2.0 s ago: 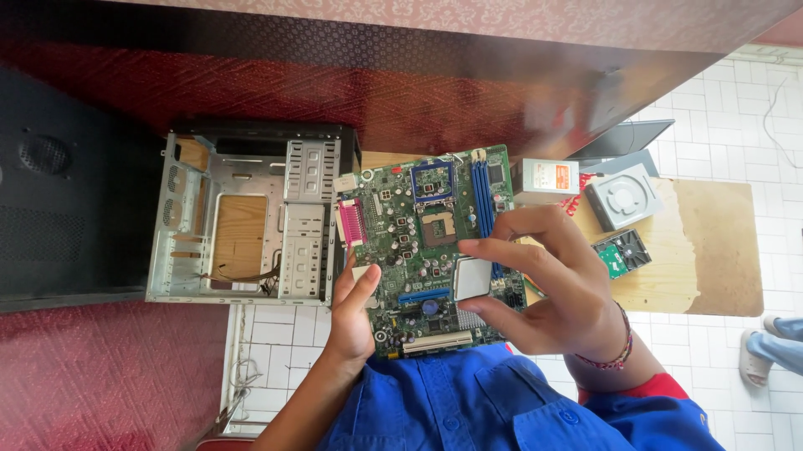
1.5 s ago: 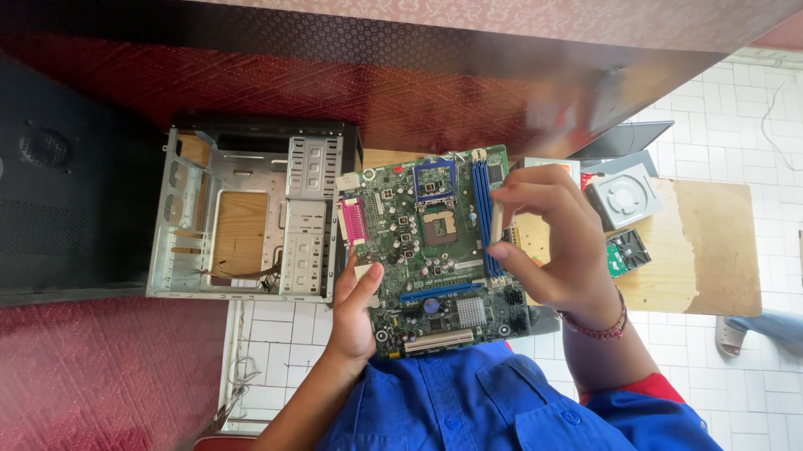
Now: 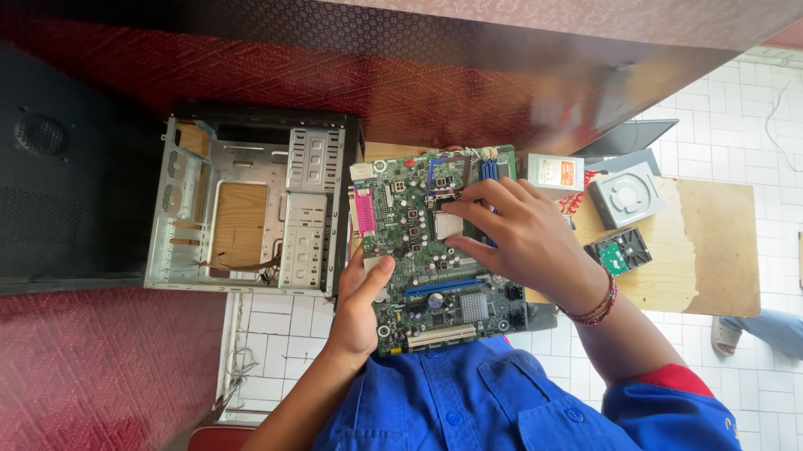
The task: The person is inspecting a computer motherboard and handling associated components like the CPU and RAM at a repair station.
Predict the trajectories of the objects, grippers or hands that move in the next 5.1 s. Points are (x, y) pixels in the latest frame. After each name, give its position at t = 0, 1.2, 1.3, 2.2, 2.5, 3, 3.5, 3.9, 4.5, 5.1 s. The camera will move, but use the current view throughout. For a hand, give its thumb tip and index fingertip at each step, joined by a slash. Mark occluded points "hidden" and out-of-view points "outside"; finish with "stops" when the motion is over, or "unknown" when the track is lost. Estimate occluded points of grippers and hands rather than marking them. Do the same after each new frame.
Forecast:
green motherboard: (439, 251) (437, 252) (438, 251) (442, 251) (440, 249) (436, 243) (435, 240) (432, 239) (397, 240) (356, 253)
square silver CPU: (449, 224) (446, 226) (447, 225) (452, 226) (451, 225) (448, 218) (446, 215) (441, 213) (405, 217) (366, 225)
left hand: (378, 267)/(378, 239) (386, 264)/(387, 231) (385, 265)/(386, 235) (374, 273)/(371, 243) (377, 271)/(371, 239) (373, 267)/(371, 238) (371, 270)/(369, 242) (382, 251)/(373, 223) (332, 248)/(317, 234) (286, 251)/(285, 228)
right hand: (447, 236)/(449, 212) (442, 238)/(444, 212) (445, 237)/(447, 211) (453, 234)/(454, 219) (453, 232)/(453, 218) (446, 249)/(443, 225) (440, 261)/(443, 221) (431, 264)/(437, 218) (441, 179)/(467, 121) (366, 159)/(365, 150)

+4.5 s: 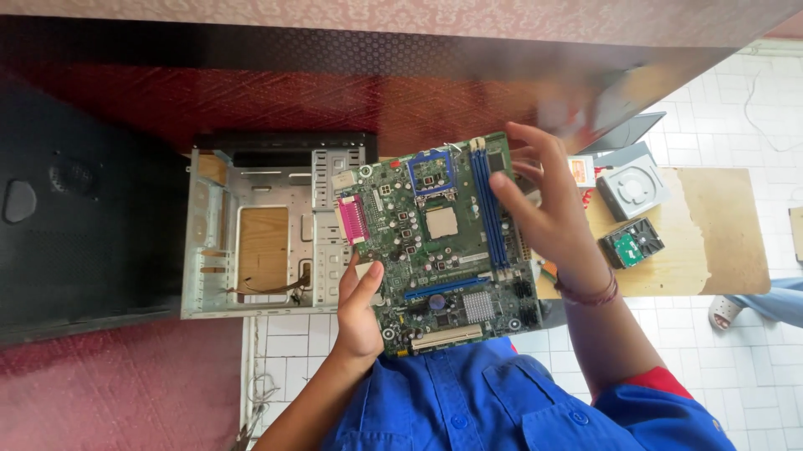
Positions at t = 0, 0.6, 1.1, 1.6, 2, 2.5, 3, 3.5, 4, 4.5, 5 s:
green motherboard: (435, 246) (401, 262) (397, 263) (409, 259) (410, 260) (408, 266) (403, 265) (406, 271) (409, 273) (393, 254) (371, 257)
square silver CPU: (442, 223) (408, 234) (403, 237) (418, 236) (419, 237) (418, 241) (412, 244) (417, 249) (420, 251) (405, 241) (379, 252)
left hand: (378, 259)/(353, 247) (340, 265)/(324, 244) (335, 274)/(325, 252) (347, 265)/(333, 245) (349, 269)/(333, 252) (346, 275)/(331, 257) (342, 280)/(332, 261) (344, 295)/(343, 267) (343, 292)/(346, 261) (334, 277)/(332, 247) (306, 285)/(302, 247)
right hand: (487, 183)/(507, 127) (419, 170)/(417, 162) (416, 198)/(414, 198) (437, 198)/(433, 200) (439, 196)/(437, 198) (435, 186)/(433, 186) (427, 238)/(425, 234) (438, 251)/(437, 248) (442, 251)/(461, 201) (435, 246)/(453, 186) (405, 284)/(429, 209)

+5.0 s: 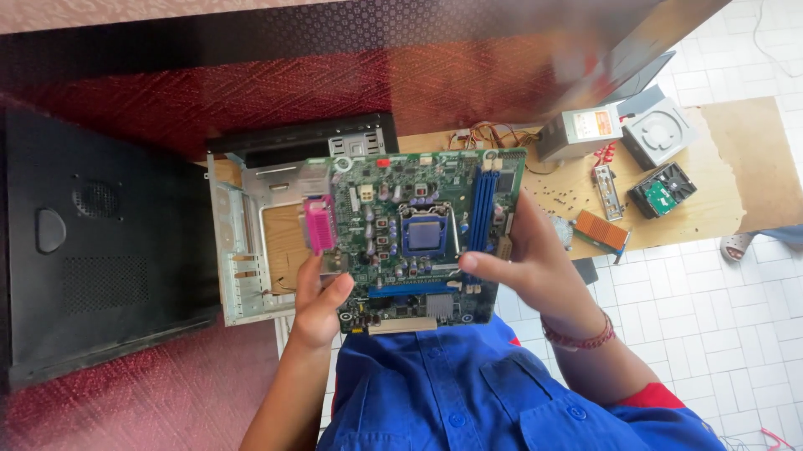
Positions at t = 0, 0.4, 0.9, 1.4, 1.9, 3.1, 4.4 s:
green motherboard: (417, 241) (408, 244) (418, 240) (419, 234) (421, 238) (433, 238) (450, 248)
square silver CPU: (424, 234) (418, 244) (432, 237) (433, 229) (431, 224) (442, 223) (458, 228)
left hand: (351, 278)/(341, 240) (341, 295)/(328, 260) (369, 296)/(358, 300) (368, 279)/(361, 283) (363, 268)/(348, 250) (377, 267)/(355, 249) (388, 259)/(362, 237)
right hand: (463, 262)/(475, 181) (457, 266)/(476, 182) (455, 248)/(457, 192) (463, 245)/(461, 186) (466, 232)/(463, 179) (467, 226)/(479, 180) (480, 237)/(501, 186)

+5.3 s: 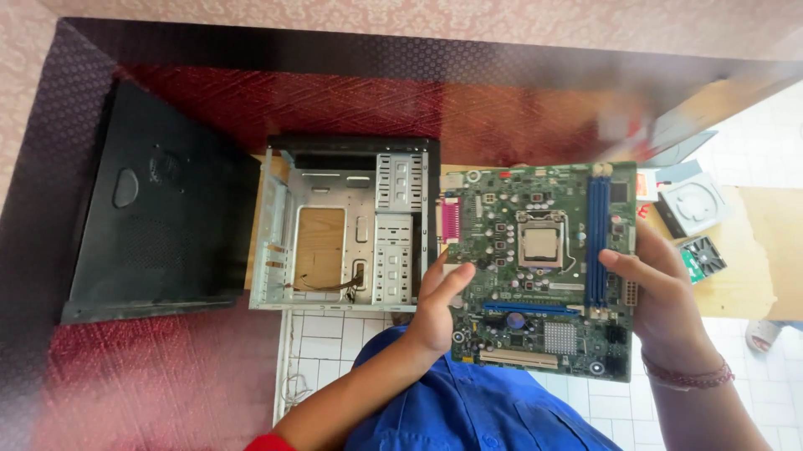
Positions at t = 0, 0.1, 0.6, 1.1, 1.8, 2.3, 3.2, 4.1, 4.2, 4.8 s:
green motherboard: (540, 268) (532, 267) (510, 250) (477, 221) (524, 226) (566, 238) (482, 195) (490, 184) (501, 172) (452, 204)
square silver CPU: (541, 243) (532, 241) (512, 229) (485, 210) (533, 204) (578, 220) (478, 190) (484, 176) (494, 167) (449, 194)
graphics card with orange heatsink: (628, 291) (628, 291) (628, 291) (628, 291) (628, 291) (628, 291) (628, 291) (608, 292) stops
left hand: (468, 266)/(450, 247) (459, 266)/(448, 247) (448, 247)/(422, 237) (412, 242)/(384, 226) (477, 242)/(437, 221) (514, 259)/(458, 242) (442, 247)/(433, 212) (468, 231)/(440, 230) (484, 225)/(452, 185) (421, 261)/(410, 232)
right hand: (602, 254)/(589, 222) (606, 260)/(579, 224) (583, 234)/(571, 209) (579, 231)/(548, 229) (610, 203)/(585, 202) (646, 230)/(641, 229) (639, 249)/(636, 246) (623, 326)/(619, 326) (618, 328)/(612, 330) (622, 309)/(631, 308)

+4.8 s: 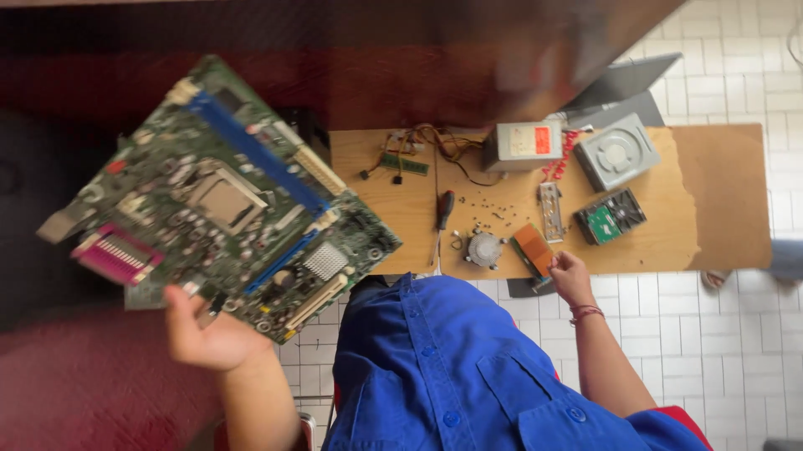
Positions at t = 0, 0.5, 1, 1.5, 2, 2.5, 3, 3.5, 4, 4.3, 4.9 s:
green motherboard: (232, 213) (273, 230) (258, 234) (242, 220) (285, 215) (331, 217) (317, 226) (277, 221) (259, 223) (275, 233) (297, 231)
square silver CPU: (226, 202) (260, 211) (246, 209) (231, 192) (276, 189) (320, 192) (308, 201) (271, 194) (256, 197) (277, 205) (304, 205)
green RAM stick with black chips: (404, 164) (404, 164) (406, 164) (409, 170) (422, 190) (444, 202) (434, 154) (383, 175) (316, 199) (267, 197) (287, 194)
left hand: (167, 292)/(180, 251) (199, 280)/(208, 256) (185, 281)/(192, 272) (169, 262)/(176, 251) (213, 253)/(206, 241) (271, 256)/(261, 236) (249, 273)/(240, 249) (205, 259)/(198, 240) (175, 238)/(179, 224) (192, 245)/(195, 231) (238, 251)/(237, 215)
right hand: (546, 269)/(553, 268) (453, 196)/(453, 189) (436, 175)/(431, 171) (437, 184)/(435, 185) (442, 199)/(443, 198) (459, 219)/(453, 210) (448, 190)/(436, 177) (420, 191)/(410, 177) (376, 200)/(377, 191) (338, 198)/(340, 194) (350, 200)/(355, 195)

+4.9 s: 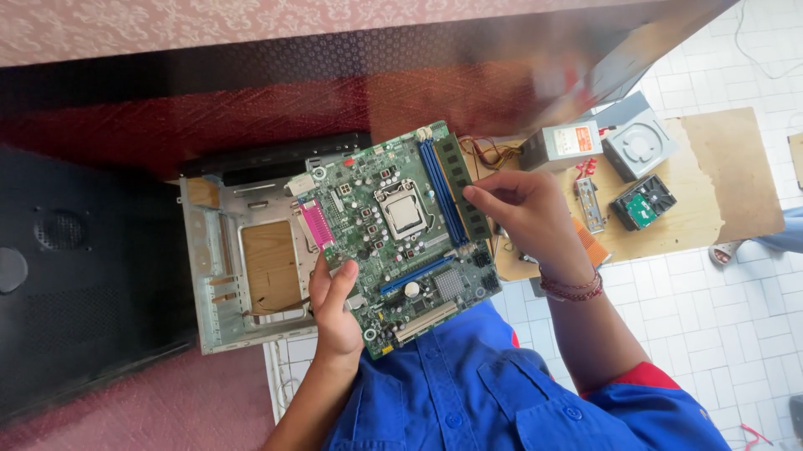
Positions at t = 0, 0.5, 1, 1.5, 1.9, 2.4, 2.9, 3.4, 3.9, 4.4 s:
green motherboard: (399, 239) (407, 237) (412, 238) (414, 241) (413, 244) (412, 247) (413, 246) (414, 241) (421, 244) (425, 248)
square silver CPU: (404, 213) (411, 210) (415, 212) (417, 215) (418, 218) (418, 219) (422, 220) (425, 216) (429, 221) (434, 224)
green RAM stick with black chips: (462, 188) (468, 185) (472, 186) (474, 190) (472, 194) (468, 197) (464, 194) (471, 194) (480, 201) (484, 206)
left hand: (350, 265)/(334, 232) (358, 261)/(339, 233) (361, 272)/(345, 242) (364, 268)/(352, 236) (367, 272)/(352, 236) (368, 273)/(351, 234) (373, 277)/(357, 239) (376, 274)/(356, 234) (375, 277)/(364, 239) (377, 271)/(369, 232)
right hand: (470, 198)/(469, 193) (472, 190)/(474, 186) (475, 194)/(480, 190) (477, 199)/(483, 193) (474, 202)/(481, 197) (471, 206)/(479, 202) (471, 206)/(475, 200) (481, 200)/(478, 196) (487, 199)/(473, 178) (489, 199)/(473, 177)

